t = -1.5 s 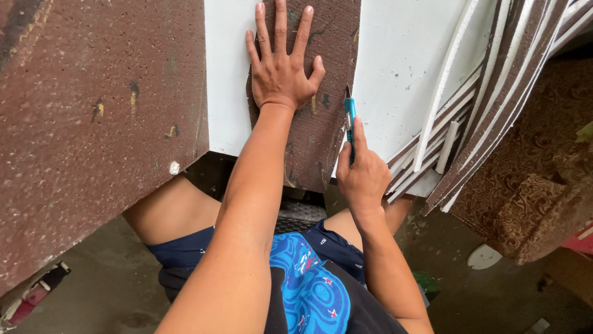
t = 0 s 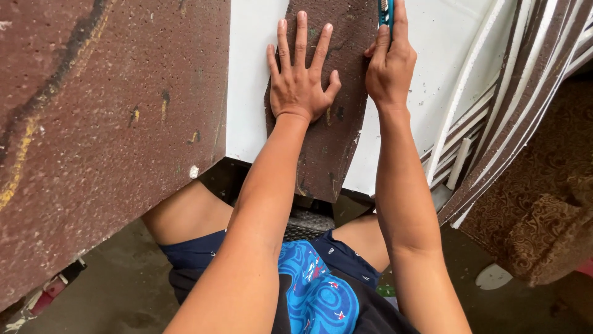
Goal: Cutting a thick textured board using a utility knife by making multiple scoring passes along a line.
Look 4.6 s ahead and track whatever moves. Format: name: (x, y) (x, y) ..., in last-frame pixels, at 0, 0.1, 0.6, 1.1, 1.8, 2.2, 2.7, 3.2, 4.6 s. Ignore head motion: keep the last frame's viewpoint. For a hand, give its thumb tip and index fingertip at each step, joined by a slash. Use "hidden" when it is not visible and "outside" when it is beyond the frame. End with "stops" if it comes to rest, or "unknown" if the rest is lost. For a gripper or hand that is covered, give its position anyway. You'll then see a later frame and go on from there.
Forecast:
teal utility knife: (385, 11) (387, 11) (388, 11) (383, 13) (379, 31) (374, 64) (370, 92) (364, 119) (363, 145)
right hand: (385, 27)/outside (387, 26)/outside (389, 26)/outside (381, 20)/(389, 6) (374, 61)/(386, 31) (371, 92)/(381, 65) (366, 119)/(376, 97) (358, 143)/(370, 123) (361, 168)/(370, 143)

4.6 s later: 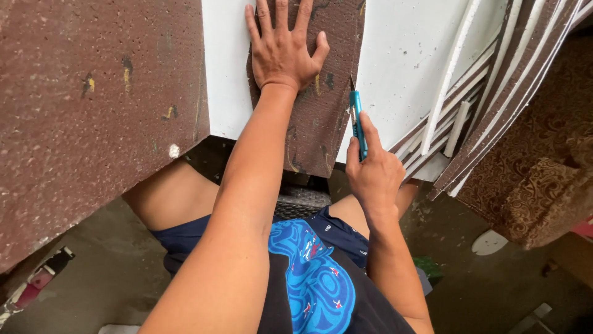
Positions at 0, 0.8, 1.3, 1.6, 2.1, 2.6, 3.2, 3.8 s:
teal utility knife: (357, 116) (345, 158) (337, 179) (332, 198) (393, 137) outside outside outside
left hand: (321, 31)/outside (321, 31)/outside (322, 31)/(305, 0) (321, 32)/(302, 7) (318, 30)/outside (322, 33)/outside stops
right hand: (356, 141)/(364, 113) (341, 180)/(352, 157) (333, 200)/(343, 176) (330, 220)/(338, 196) (392, 166)/(408, 136) outside outside outside

